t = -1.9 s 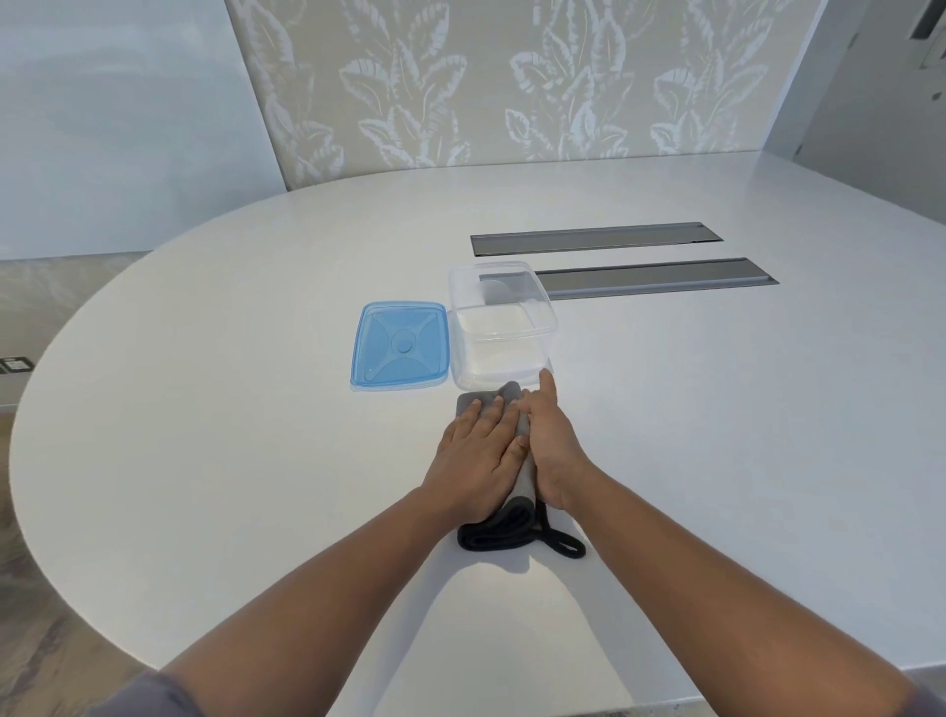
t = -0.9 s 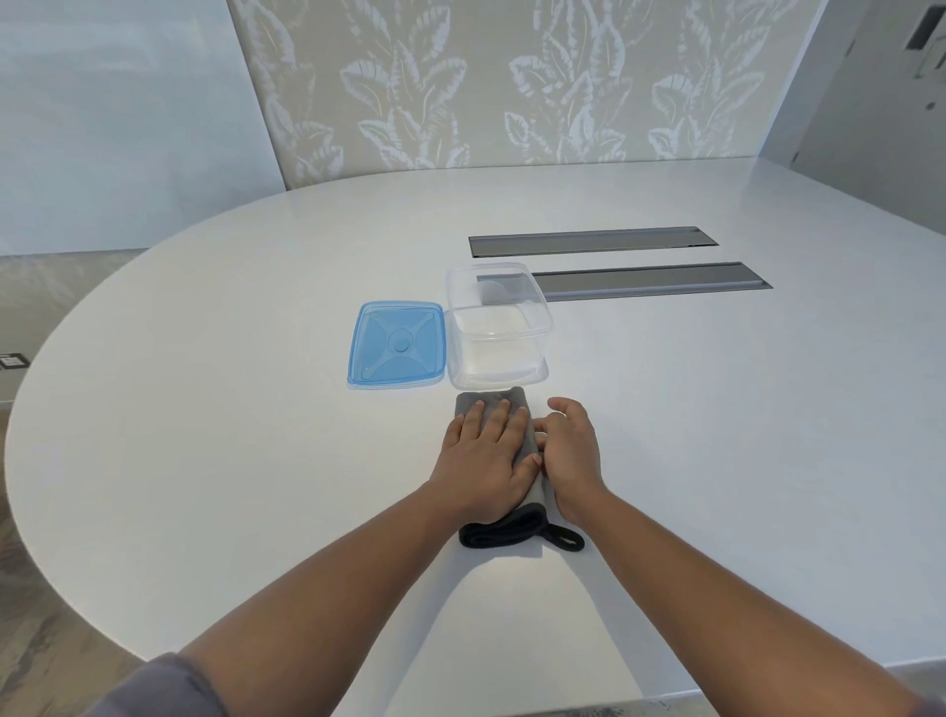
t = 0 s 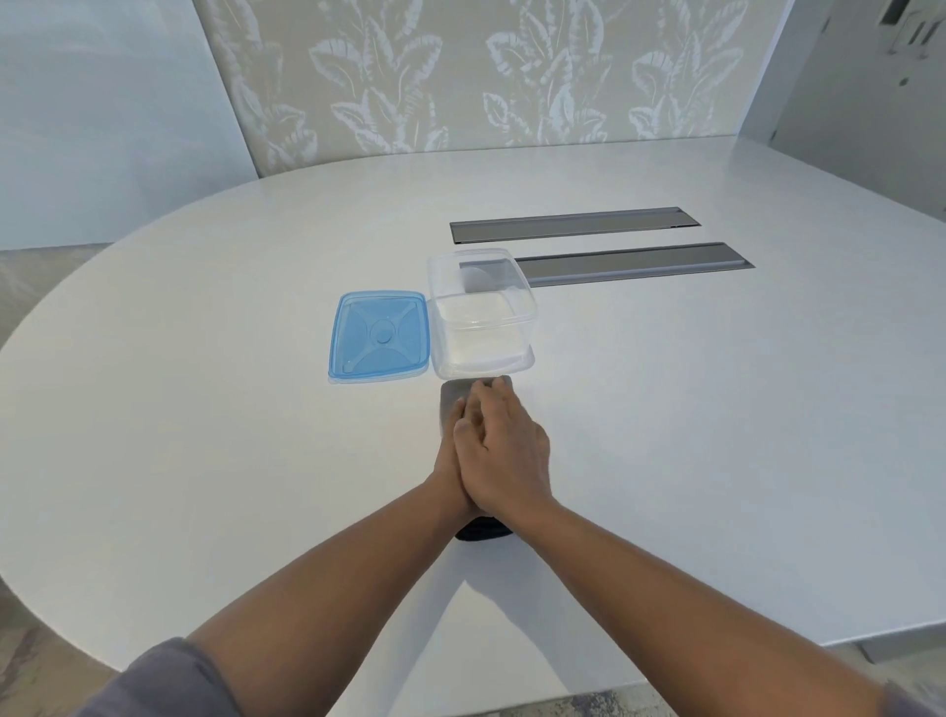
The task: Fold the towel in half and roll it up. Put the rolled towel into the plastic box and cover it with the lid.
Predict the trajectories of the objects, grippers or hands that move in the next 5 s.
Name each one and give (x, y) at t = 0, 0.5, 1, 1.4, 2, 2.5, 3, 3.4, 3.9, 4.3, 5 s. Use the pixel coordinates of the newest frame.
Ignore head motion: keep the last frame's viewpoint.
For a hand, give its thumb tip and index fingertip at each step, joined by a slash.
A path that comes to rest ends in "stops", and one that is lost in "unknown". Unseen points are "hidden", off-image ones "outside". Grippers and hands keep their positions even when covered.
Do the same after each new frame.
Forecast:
gray towel with black trim: (479, 455) (482, 456) (487, 452) (483, 444) (485, 306) (479, 217) (482, 260) (481, 279) (477, 286) stops
right hand: (473, 418)/(469, 419) (502, 418)/(517, 391) (497, 430)/(510, 399) (492, 424)/(513, 392) (512, 284)/(507, 306) (500, 211)/(496, 220) (488, 259)/(492, 230) (479, 300)/(477, 286) (500, 293)/(491, 272) (510, 294)/(504, 280) (500, 290)/(500, 286)

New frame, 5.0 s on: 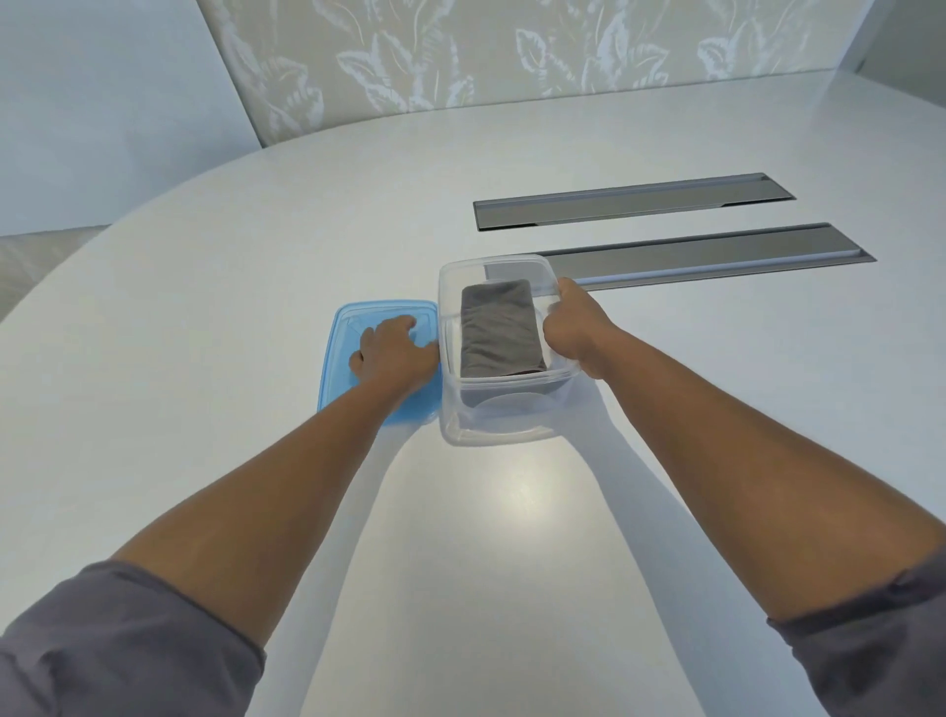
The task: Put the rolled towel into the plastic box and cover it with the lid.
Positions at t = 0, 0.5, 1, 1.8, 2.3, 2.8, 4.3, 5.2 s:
clear plastic box: (506, 340) (504, 340) (502, 344) (497, 356) (497, 356) (492, 360) (494, 369) (491, 361)
blue plastic lid: (380, 362) (375, 363) (373, 301) (490, 290) (496, 321) (490, 329) stops
left hand: (430, 342)/(412, 323) (442, 378)/(410, 329) (388, 271)/(398, 241) (437, 263)/(453, 253) (447, 294)/(464, 286) (445, 265)/(448, 279) (448, 262)/(458, 272) (464, 281)/(457, 279)
right hand: (534, 319)/(534, 304) (538, 317)/(534, 300) (534, 323)/(541, 298) (531, 253)/(534, 267) (530, 286)/(539, 291) (524, 289)/(534, 272) (539, 249)/(539, 277) (521, 302)/(532, 288)

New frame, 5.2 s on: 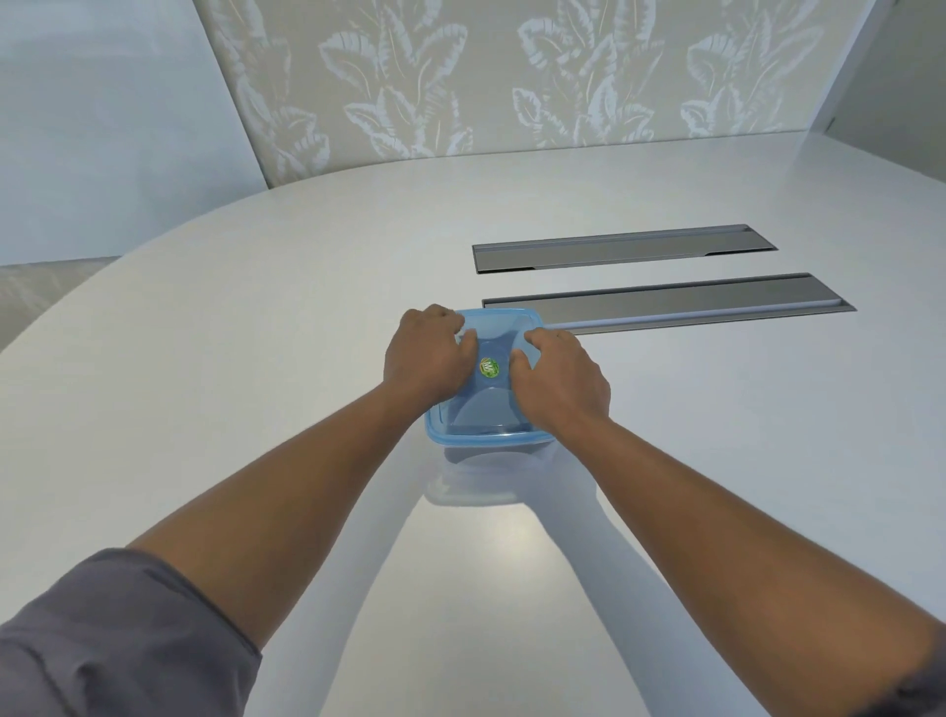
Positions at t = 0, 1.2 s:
left hand: (465, 325)/(458, 322) (429, 379)/(420, 360)
right hand: (520, 346)/(531, 333) (558, 363)/(541, 376)

